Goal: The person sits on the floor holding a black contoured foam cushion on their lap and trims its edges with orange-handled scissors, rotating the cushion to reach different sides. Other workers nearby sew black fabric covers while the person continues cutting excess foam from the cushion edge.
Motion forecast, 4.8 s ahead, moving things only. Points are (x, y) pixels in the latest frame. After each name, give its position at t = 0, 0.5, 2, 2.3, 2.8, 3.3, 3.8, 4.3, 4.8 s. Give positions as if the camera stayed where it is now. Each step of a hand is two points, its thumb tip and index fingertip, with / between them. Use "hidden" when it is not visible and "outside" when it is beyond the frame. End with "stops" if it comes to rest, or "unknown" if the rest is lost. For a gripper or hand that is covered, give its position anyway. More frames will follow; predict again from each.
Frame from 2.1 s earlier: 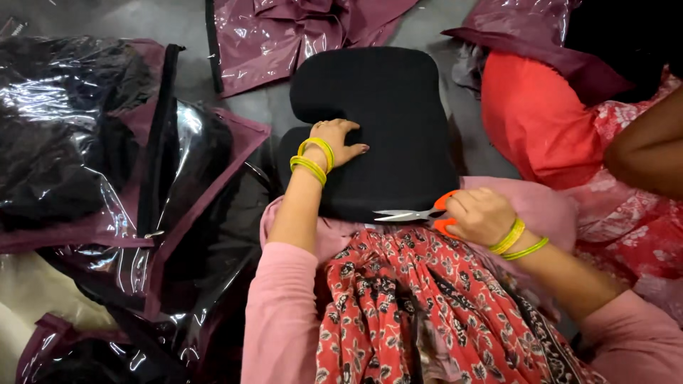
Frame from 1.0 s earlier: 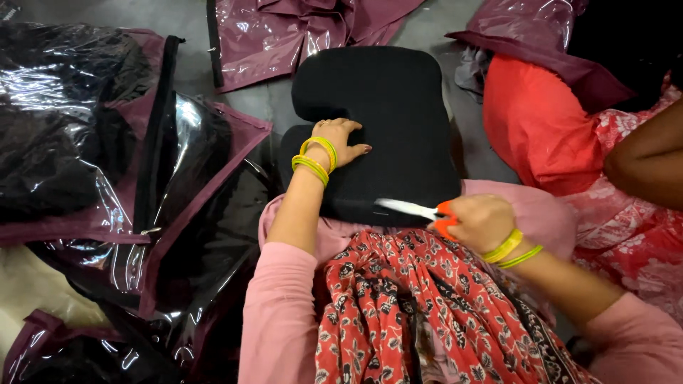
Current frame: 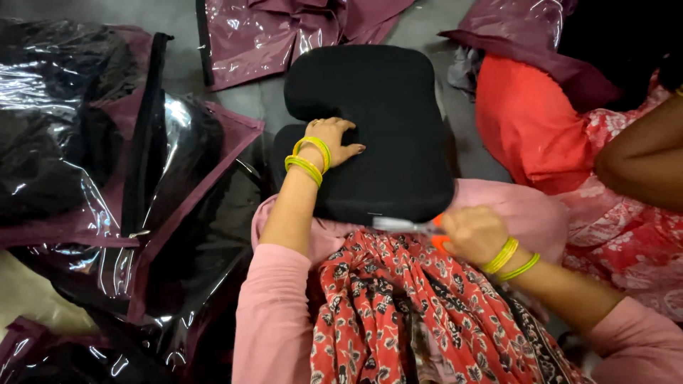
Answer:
black contoured foam cushion: (370, 133) (371, 130) (412, 127) stops
orange-handled scissors: (424, 227) (434, 225) (504, 230) (507, 229) (508, 231) (523, 225) (526, 237) (510, 236) (504, 236)
left hand: (363, 149)/(353, 126) (414, 235)/(409, 218) (424, 222)/(442, 173) (423, 224)/(441, 174) (421, 224)/(440, 175) (425, 222)/(444, 173) (425, 227)/(440, 177) (421, 227)/(443, 179) (420, 224)/(442, 179)
right hand: (438, 238)/(452, 228) (446, 236)/(456, 220) (486, 219)/(483, 198) (484, 219)/(476, 189) (482, 218)/(477, 195) (482, 214)/(489, 190) (495, 217)/(492, 191) (479, 218)/(474, 199) (470, 217)/(466, 209)

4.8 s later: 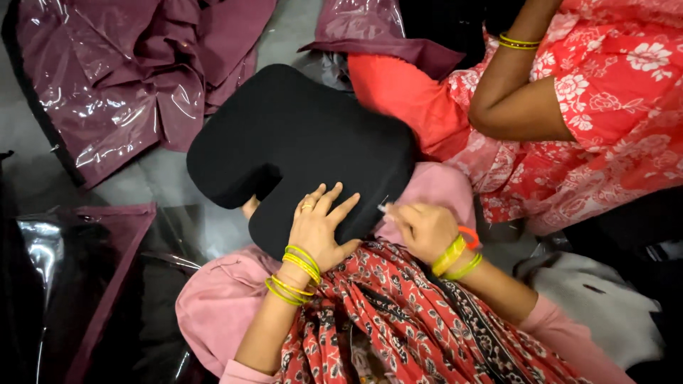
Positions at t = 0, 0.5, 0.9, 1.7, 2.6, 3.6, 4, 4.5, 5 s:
orange-handled scissors: (430, 224) (446, 211) (436, 217) (434, 219) (430, 215) (432, 215) (439, 213) (440, 189) (439, 203)
right hand: (396, 219)/(390, 212) (409, 199)/(410, 196) (401, 212)/(397, 204) (404, 214)/(397, 204) (400, 207)/(394, 197) (397, 213)/(390, 206) (406, 220)/(393, 208) (398, 206)/(399, 201) (404, 226)/(403, 219)

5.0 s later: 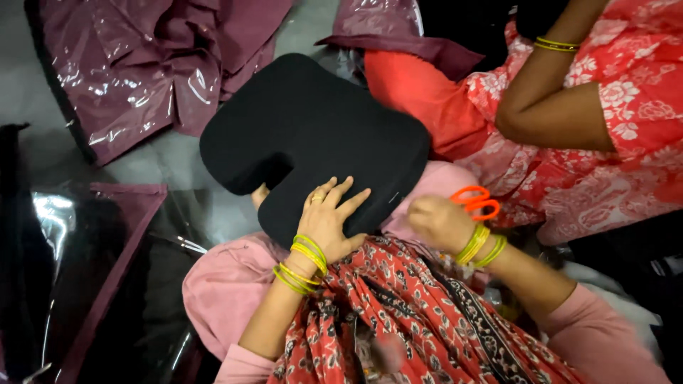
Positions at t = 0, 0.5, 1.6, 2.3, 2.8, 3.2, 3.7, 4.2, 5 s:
black contoured foam cushion: (317, 150) (316, 151) (306, 157) (268, 162) stops
orange-handled scissors: (452, 208) (454, 215) (464, 225) stops
left hand: (362, 240)/(368, 191) (361, 240)/(367, 191) (313, 240)/(323, 202) (292, 251)/(288, 248) (289, 257)/(289, 245) (288, 269)/(280, 271) (289, 254)/(288, 244) (285, 264)/(283, 262) (290, 256)/(289, 246)
right hand: (413, 229)/(412, 222) (405, 206)/(399, 190) (407, 147)/(407, 134) (320, 207)/(309, 173) stops

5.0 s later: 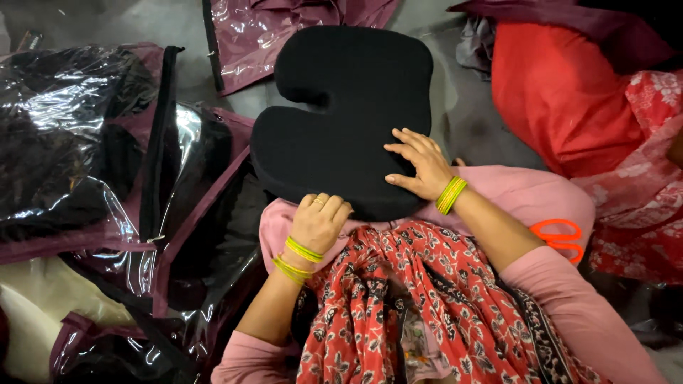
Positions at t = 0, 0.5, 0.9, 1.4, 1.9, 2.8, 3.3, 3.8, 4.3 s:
left hand: (346, 216)/(348, 207) (348, 224)/(337, 211) (346, 215)/(344, 208) (261, 235)/(252, 211) (347, 211)/(344, 208) (342, 228)/(334, 227) (336, 210)/(338, 207) (347, 217)/(343, 201) (345, 217)/(346, 207)

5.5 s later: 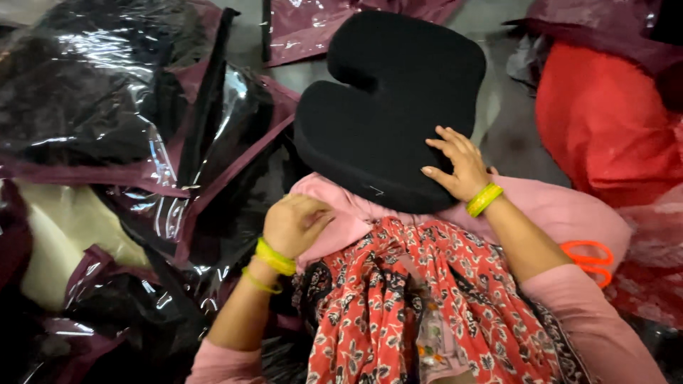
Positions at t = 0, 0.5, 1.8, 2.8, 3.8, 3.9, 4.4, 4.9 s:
left hand: (331, 223)/(329, 212) (304, 138)/(285, 109) (345, 147)/(344, 142) (330, 176)/(321, 144) (311, 176)/(300, 164) (330, 171)/(319, 163) (306, 181)/(296, 175) (355, 212)/(365, 191)

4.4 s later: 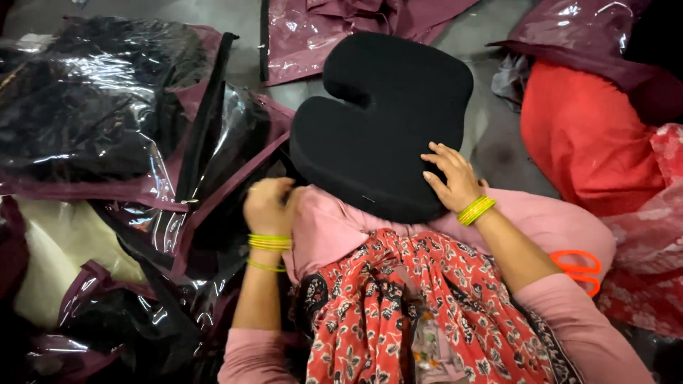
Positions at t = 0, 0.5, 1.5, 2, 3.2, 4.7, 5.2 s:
left hand: (299, 189)/(290, 184) (347, 220)/(358, 199) (349, 193)/(343, 166) (352, 196)/(358, 169) (450, 210)/(455, 191) (366, 203)/(364, 201) (348, 217)/(344, 217)
right hand: (427, 174)/(426, 157) (427, 173)/(426, 156) (427, 175)/(426, 158) (425, 174)/(427, 154) (338, 249)/(311, 224) (465, 185)/(466, 170) (463, 189)/(465, 174)

